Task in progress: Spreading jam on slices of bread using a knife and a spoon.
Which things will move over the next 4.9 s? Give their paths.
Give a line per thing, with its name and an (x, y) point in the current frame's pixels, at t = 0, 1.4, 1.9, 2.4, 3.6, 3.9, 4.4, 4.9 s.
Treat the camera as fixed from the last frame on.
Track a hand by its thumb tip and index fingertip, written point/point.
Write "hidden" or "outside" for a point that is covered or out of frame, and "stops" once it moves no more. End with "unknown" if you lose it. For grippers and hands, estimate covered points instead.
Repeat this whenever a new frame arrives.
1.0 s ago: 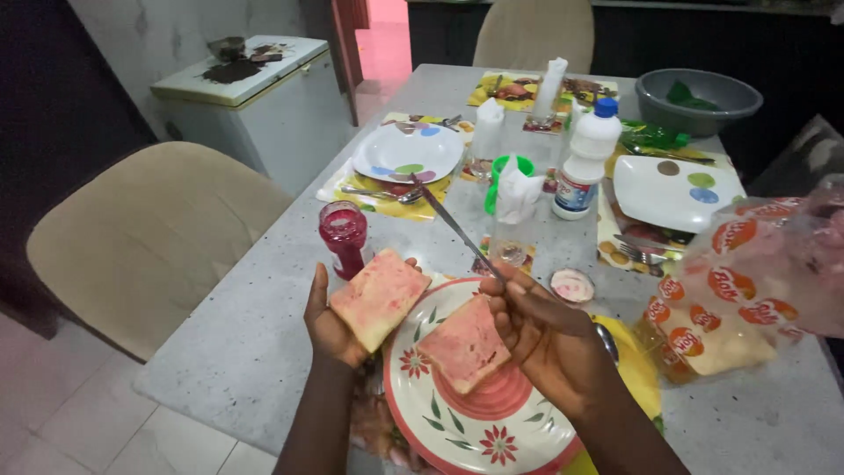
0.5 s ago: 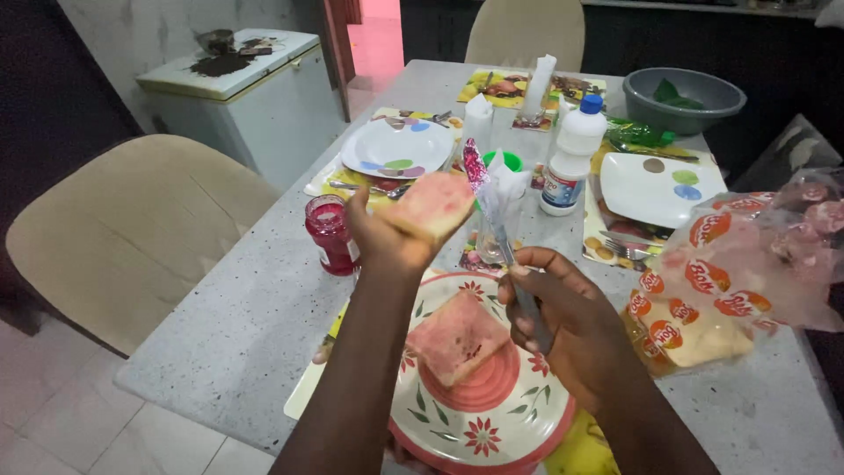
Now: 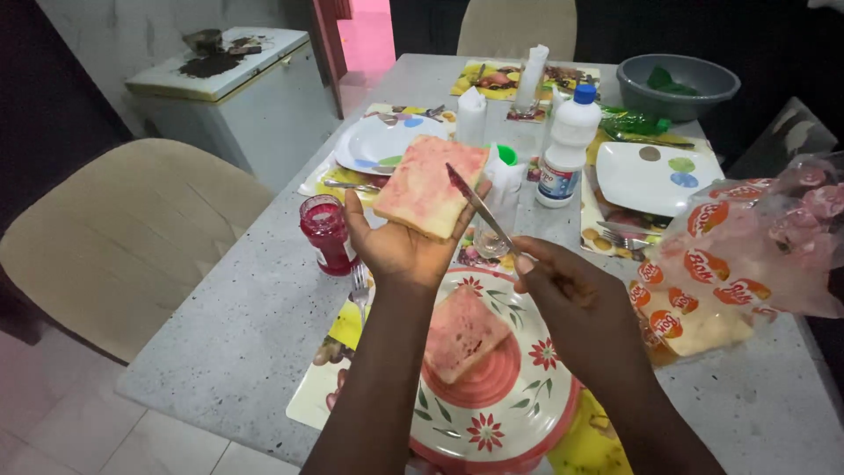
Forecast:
slice of bread with jam: (430, 186) (403, 184) (402, 195) (401, 193) (417, 210) (415, 201) (399, 192) (404, 201)
metal table knife: (498, 231) (467, 246) (458, 269) (492, 236) (485, 235) (483, 245) (498, 232) (489, 250)
left hand: (343, 191)/(418, 149) (305, 188)/(377, 143) (316, 199)/(378, 155) (310, 199)/(378, 152) (347, 206)/(394, 175) (341, 197)/(397, 168) (318, 186)/(372, 144) (319, 194)/(373, 152)
right hand: (525, 270)/(518, 243) (496, 279)/(478, 246) (499, 296)/(478, 270) (516, 269)/(502, 238) (504, 273)/(495, 239) (498, 278)/(492, 243) (520, 262)/(508, 235) (521, 278)/(502, 253)

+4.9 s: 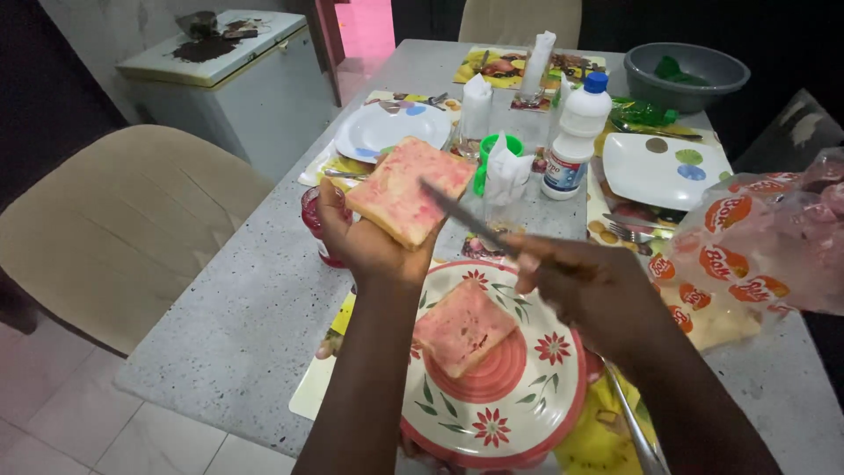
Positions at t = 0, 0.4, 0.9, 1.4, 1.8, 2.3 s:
metal table knife: (498, 241) (508, 225) (506, 222) (467, 259) (513, 218) (511, 224)
left hand: (322, 182)/(378, 139) (322, 186)/(389, 147) (331, 186)/(394, 145) (336, 191)/(385, 154) (337, 183)/(403, 147) (336, 182)/(407, 149)
right hand: (532, 271)/(511, 245) (533, 252)/(519, 227) (523, 246)/(513, 224) (505, 289)/(479, 253) (537, 248)/(525, 218) (534, 246)/(524, 226)

